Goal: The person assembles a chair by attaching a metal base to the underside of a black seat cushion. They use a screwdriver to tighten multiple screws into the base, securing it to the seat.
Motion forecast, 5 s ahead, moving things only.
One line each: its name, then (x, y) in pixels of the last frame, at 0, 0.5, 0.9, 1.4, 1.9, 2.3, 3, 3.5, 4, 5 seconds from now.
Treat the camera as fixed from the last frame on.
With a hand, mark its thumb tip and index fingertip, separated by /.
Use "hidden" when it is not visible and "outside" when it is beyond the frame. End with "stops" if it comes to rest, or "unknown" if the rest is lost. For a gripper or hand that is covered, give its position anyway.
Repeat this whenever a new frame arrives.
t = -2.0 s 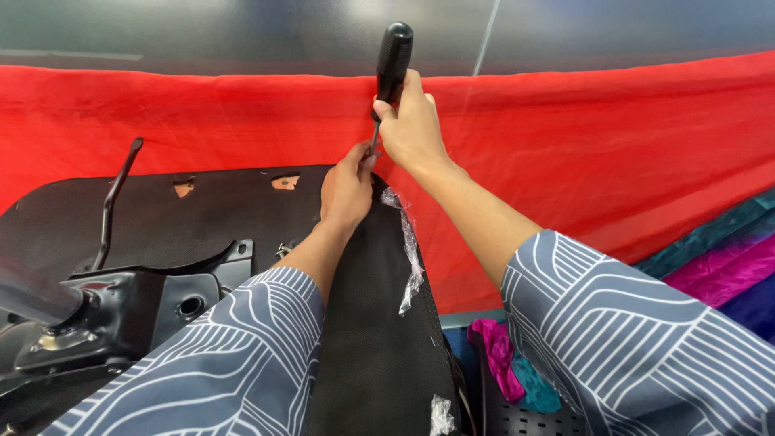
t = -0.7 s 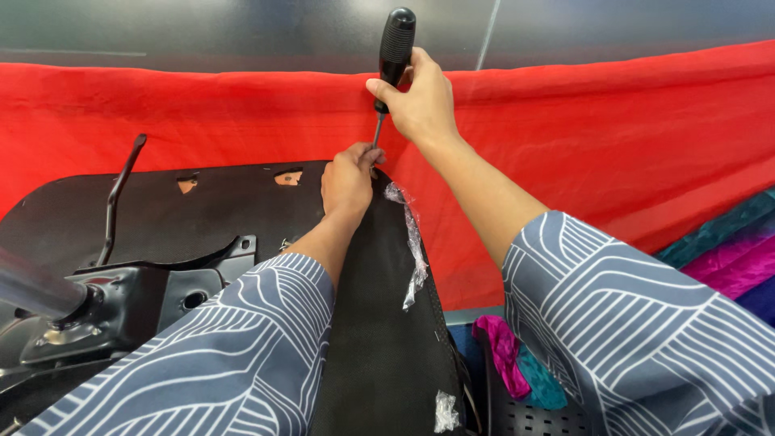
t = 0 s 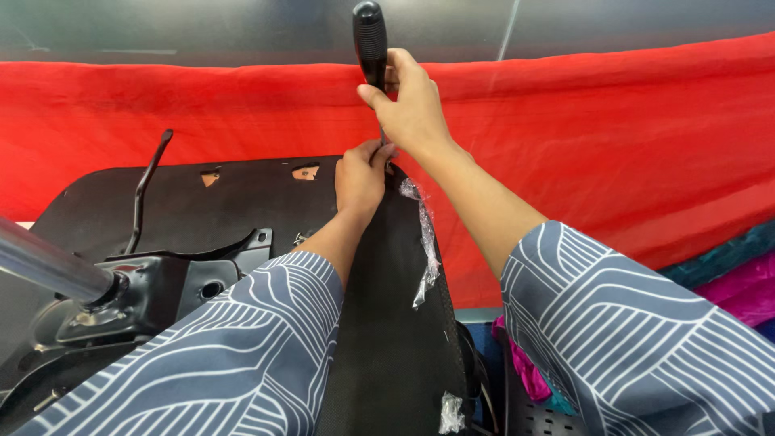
black-handled screwdriver: (375, 82) (388, 87) (390, 91) (391, 91) (390, 83) (382, 82) (380, 89) (360, 93) (371, 80) (406, 83)
right hand: (360, 84)/(372, 58) (373, 92)/(387, 80) (373, 93)/(386, 81) (357, 96)/(388, 86) (363, 89)/(382, 94) (370, 86)/(381, 69) (354, 91)/(379, 94) (345, 113)/(368, 96) (365, 87)/(373, 83) (376, 81)/(401, 70)

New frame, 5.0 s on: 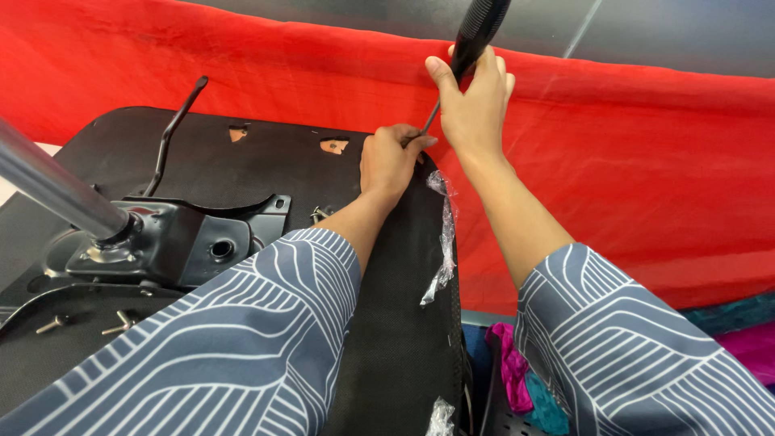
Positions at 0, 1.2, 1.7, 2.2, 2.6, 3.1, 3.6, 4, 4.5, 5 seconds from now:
black-handled screwdriver: (460, 67) (451, 77) (491, 79) (465, 114) (234, 338) (179, 393) (277, 328) (185, 346) stops
metal chair base with post: (143, 242) (143, 242) (143, 242) (143, 242) (143, 242) (143, 242) (143, 242) (112, 269) outside outside
short silver screw: hidden hidden (408, 147) (363, 198) (313, 255) (218, 364) (260, 373) (260, 373) hidden hidden
left hand: (430, 139)/(421, 138) (423, 148)/(424, 132) (412, 148)/(417, 122) (357, 251)/(372, 216) (274, 357)/(300, 329) (156, 425)/(171, 390) (137, 325)/(69, 179) (144, 330)/(141, 209) (80, 416)/(98, 366) (59, 325)/(65, 292)
right hand: (429, 60)/(456, 52) (439, 74)/(457, 51) (476, 64)/(497, 56) (486, 80)/(499, 61) (361, 196)/(360, 217) (286, 295)/(298, 299) (362, 299)/(390, 267) (296, 245)/(299, 220) (246, 354)/(255, 337) (205, 422)/(188, 392)

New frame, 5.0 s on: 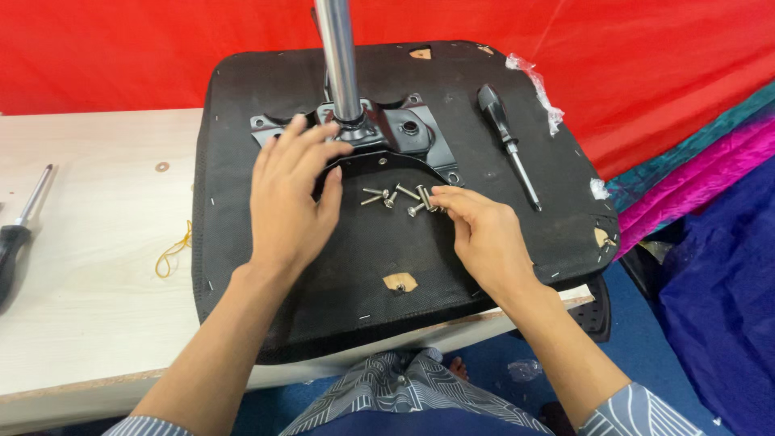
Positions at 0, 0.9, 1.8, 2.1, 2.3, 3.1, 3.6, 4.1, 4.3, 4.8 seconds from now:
black seat cushion: (394, 176) (394, 176) (394, 176) (394, 176) (394, 176) (394, 176) (394, 176) (373, 169) (373, 176) (358, 171)
metal chair base with post: (356, 137) (342, 126) (346, 124) (350, 124) (347, 123) (360, 127) (351, 123) (368, 129) (368, 129) (360, 126)
left hand: (338, 173)/(342, 145) (310, 177)/(315, 153) (271, 135)/(259, 92) (272, 136)/(262, 88) (274, 135)/(257, 88) (311, 190)/(265, 117) (310, 185)/(253, 116) (242, 151)/(177, 154) (243, 156)/(178, 156) (316, 183)/(284, 131)
right hand: (453, 211)/(435, 197) (419, 163)/(417, 151) (426, 162)/(423, 153) (429, 164)/(428, 157) (422, 161)/(425, 153) (406, 153)/(427, 132) (310, 23)/(332, 10) (525, 129)/(568, 150) (525, 138)/(572, 160) (389, 132)/(398, 107)

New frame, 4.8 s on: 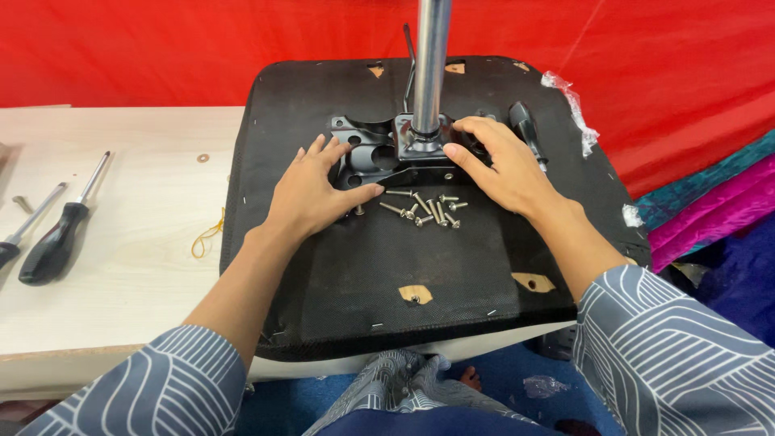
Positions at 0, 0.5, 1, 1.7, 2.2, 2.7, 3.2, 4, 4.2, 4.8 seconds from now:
black-handled screwdriver: (535, 150) (535, 150) (535, 150) (535, 150) (535, 150) (535, 150) (535, 150) (535, 150) (533, 134) (541, 123)
long silver screw: (395, 210) (395, 210) (395, 210) (395, 210) (395, 210) (404, 213) (370, 181) (347, 199) (344, 197) hidden
left hand: (380, 197)/(347, 146) (378, 187)/(345, 144) (387, 196)/(319, 117) (378, 191)/(312, 117) (345, 140)/(315, 122) (331, 184)/(319, 158) (326, 182)/(330, 158) (333, 206)/(347, 183) (354, 202)/(351, 192) (359, 205)/(352, 192)
right hand: (454, 152)/(460, 129) (452, 150)/(457, 116) (444, 175)/(458, 118) (443, 177)/(458, 117) (443, 180)/(462, 119) (404, 228)/(416, 203) (372, 186)/(369, 163) (396, 158)/(400, 147) (513, 130)/(532, 108) (527, 126)/(526, 98)

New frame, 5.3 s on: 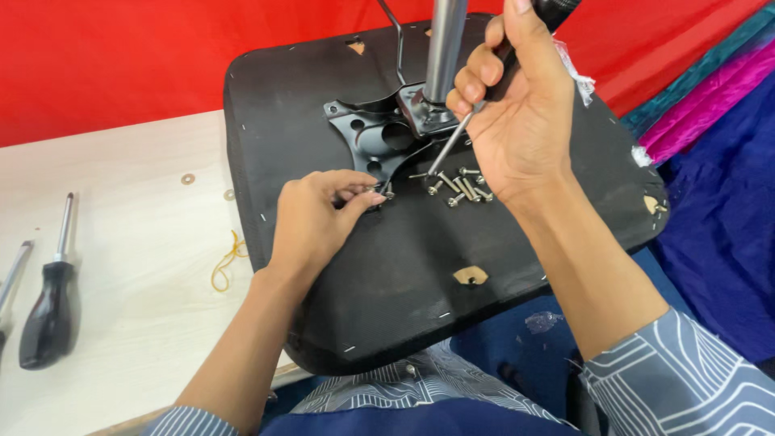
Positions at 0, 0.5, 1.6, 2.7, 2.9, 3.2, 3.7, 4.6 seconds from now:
black-handled screwdriver: (503, 70) (390, 78) (396, 81) (381, 83) (373, 89) (376, 93) (369, 100) (358, 89)
left hand: (377, 197)/(370, 181) (377, 200)/(369, 188) (371, 200)/(371, 186) (371, 196)/(374, 177) (375, 199)/(375, 179) (368, 192)/(370, 159) (373, 196)/(369, 169) (371, 198)/(371, 168)
right hand: (524, 5)/(496, 40) (397, 8)/(392, 83) (389, 72)/(388, 60) (380, 100)/(390, 48) (361, 113)/(377, 82) (350, 119)/(384, 67) (345, 127)/(379, 89) (348, 127)/(370, 77)

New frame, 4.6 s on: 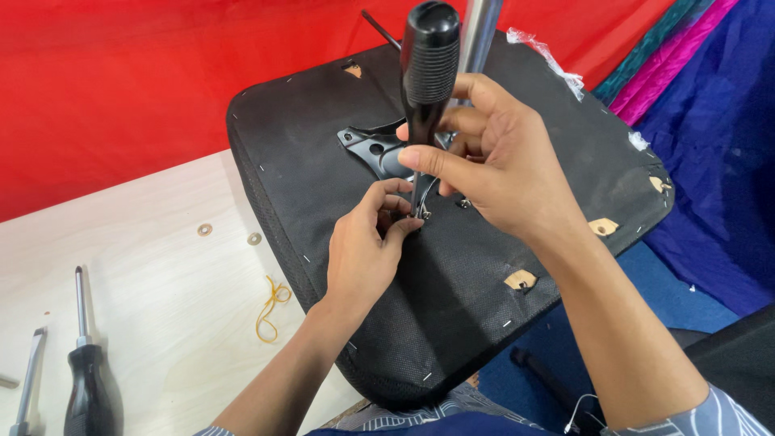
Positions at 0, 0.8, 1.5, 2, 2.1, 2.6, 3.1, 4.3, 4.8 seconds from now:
black-handled screwdriver: (423, 121) (435, 109) (456, 121) (459, 123) (450, 118) (453, 125) (467, 131) (449, 134) (436, 118)
left hand: (412, 220)/(406, 190) (411, 219)/(412, 190) (411, 222)/(410, 195) (413, 219)/(408, 195) (413, 223)/(410, 197) (413, 215)/(414, 196) (416, 222)/(416, 208) (430, 224)/(410, 191) (418, 213)/(418, 196)
right hand: (410, 159)/(422, 106) (423, 148)/(426, 106) (443, 147)/(433, 103) (436, 158)/(445, 89) (442, 154)/(438, 88) (431, 158)/(429, 111) (443, 166)/(438, 110) (413, 178)/(434, 81) (431, 152)/(420, 77)

